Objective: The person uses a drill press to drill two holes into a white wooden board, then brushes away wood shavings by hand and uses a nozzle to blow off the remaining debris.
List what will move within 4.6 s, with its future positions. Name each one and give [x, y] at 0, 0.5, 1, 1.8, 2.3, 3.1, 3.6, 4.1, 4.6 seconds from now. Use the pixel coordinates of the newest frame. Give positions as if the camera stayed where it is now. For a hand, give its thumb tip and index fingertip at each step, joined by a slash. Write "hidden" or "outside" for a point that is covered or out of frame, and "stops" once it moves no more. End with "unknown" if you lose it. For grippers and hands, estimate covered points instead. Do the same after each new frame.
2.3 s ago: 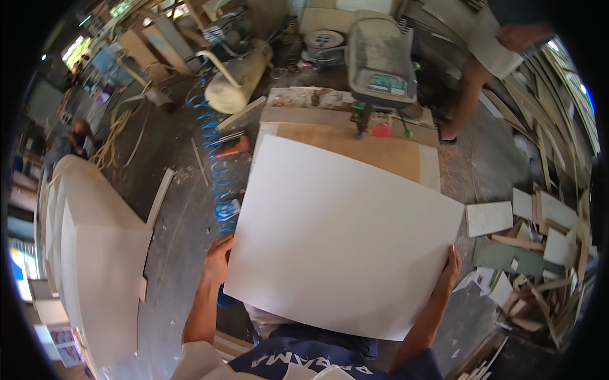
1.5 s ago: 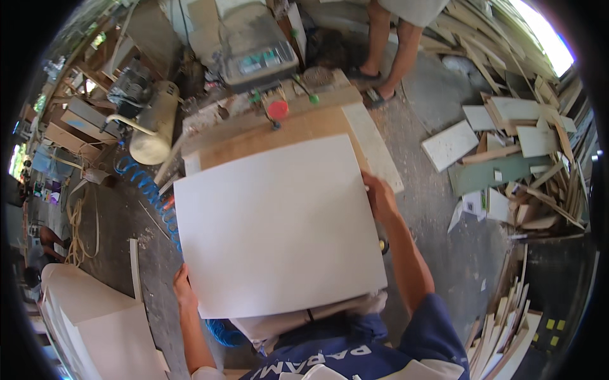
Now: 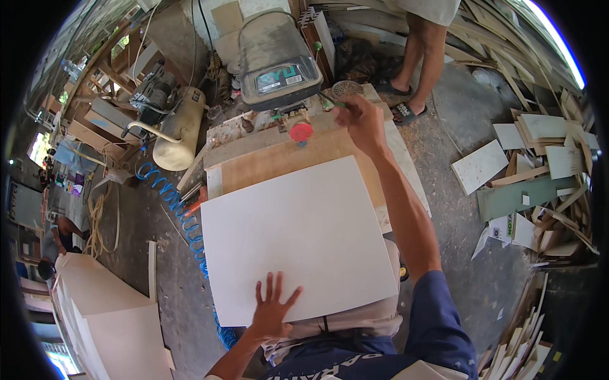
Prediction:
white wooden board: [297, 242] [298, 241] [296, 239] [282, 215] [278, 212] stops
drill press feed handle with green knobs: [330, 96] [325, 64] [322, 63] [330, 74] [328, 81] [313, 84] stops
left hand: [292, 326]/[301, 289] [298, 322]/[323, 293] [302, 306]/[331, 295] [279, 281]/[306, 271] [272, 281]/[298, 268] [266, 285]/[288, 269] [266, 280]/[292, 267] unknown
right hand: [338, 109]/[340, 103] [320, 43]/[324, 41] [317, 41]/[319, 40] [318, 61]/[318, 49] [316, 72]/[317, 58] [310, 73]/[310, 70] [311, 74]/[310, 69] [309, 76]/[310, 61] [308, 67]/[310, 56]

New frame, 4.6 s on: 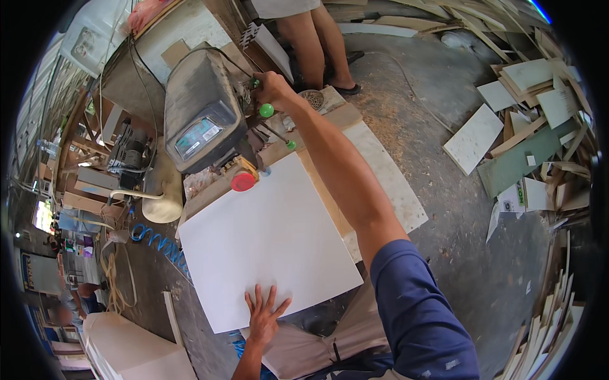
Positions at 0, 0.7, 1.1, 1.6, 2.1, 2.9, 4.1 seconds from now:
drill press feed handle with green knobs: [265, 108] [266, 110] [266, 98] [270, 100] [280, 103] stops
left hand: [272, 314]/[292, 300] [278, 319]/[290, 297] [288, 249]/[262, 232] [304, 246]/[265, 230] [309, 239]/[267, 225] unknown
right hand: [254, 93]/[254, 80] [254, 94]/[253, 79] [255, 84]/[251, 62] [250, 74]/[254, 69] [261, 68]/[264, 72] [261, 73]/[260, 81] [264, 77]/[263, 85]

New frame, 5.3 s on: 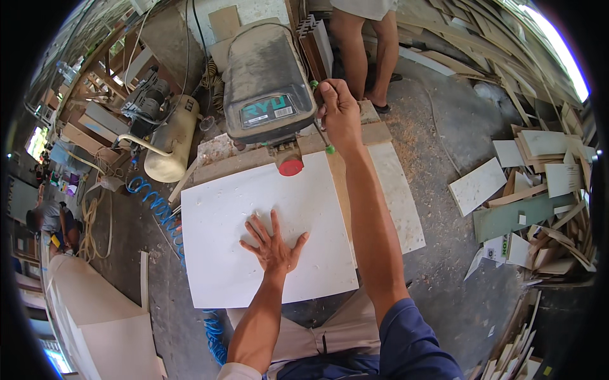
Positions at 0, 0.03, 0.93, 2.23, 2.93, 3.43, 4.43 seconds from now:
right hand: [324, 84]/[317, 88] [324, 84]/[317, 89] [325, 88]/[319, 93] [327, 93]/[319, 96] [330, 95]/[321, 99] [331, 97]/[322, 100] [334, 101]/[324, 104]

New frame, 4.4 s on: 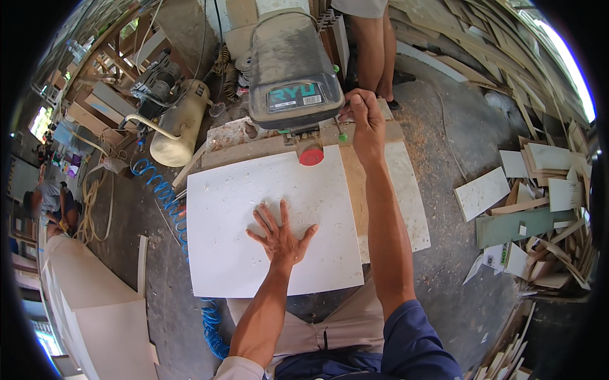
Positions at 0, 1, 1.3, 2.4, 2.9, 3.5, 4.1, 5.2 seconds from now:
drill press feed handle with green knobs: [344, 105] [356, 112] [358, 114] [359, 119] stops
right hand: [356, 95]/[345, 97] [364, 104]/[355, 102] [365, 106]/[360, 102] [366, 111]/[364, 105] [365, 115]/[363, 110] [367, 116]/[364, 111] [368, 119]/[366, 113] [369, 122]/[366, 115]

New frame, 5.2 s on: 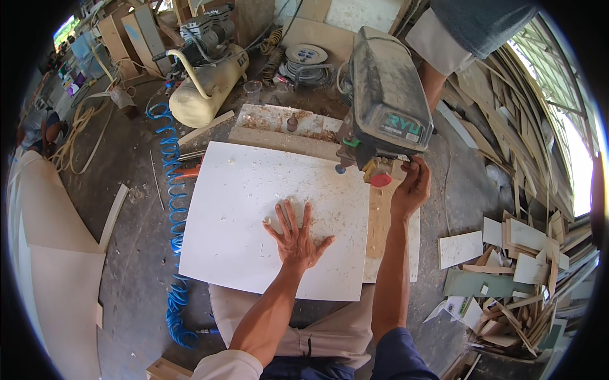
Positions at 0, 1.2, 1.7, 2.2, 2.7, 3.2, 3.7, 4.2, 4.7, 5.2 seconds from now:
drill press feed handle with green knobs: [405, 161] [406, 162] [403, 163] [407, 160] [422, 141] [406, 161] [404, 164] [403, 164] [403, 164] [408, 161]
right hand: [416, 165]/[414, 158] [410, 168]/[410, 162] [408, 172]/[409, 165] [411, 166]/[413, 159] [426, 105]/[425, 103] [414, 163]/[411, 158] [408, 168]/[408, 164] [407, 170]/[407, 164] [407, 169]/[407, 163] [414, 159]/[412, 156]

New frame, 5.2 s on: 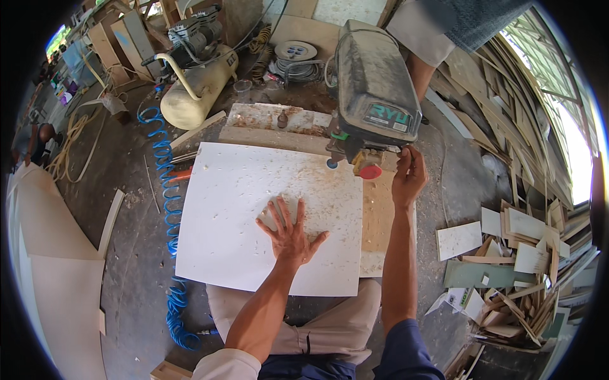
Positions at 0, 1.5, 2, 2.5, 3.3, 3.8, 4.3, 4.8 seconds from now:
white wooden board: hidden hidden [272, 216] [275, 215] [341, 233] [364, 229] stops
drill press feed handle with green knobs: [401, 152] [389, 149] [382, 142] [381, 144] [384, 144] [387, 146] stops
right hand: [406, 150]/[404, 147] [380, 147]/[374, 159] [379, 157]/[369, 159] [378, 155]/[370, 157] [383, 155]/[374, 158] [382, 159]/[374, 161] stops

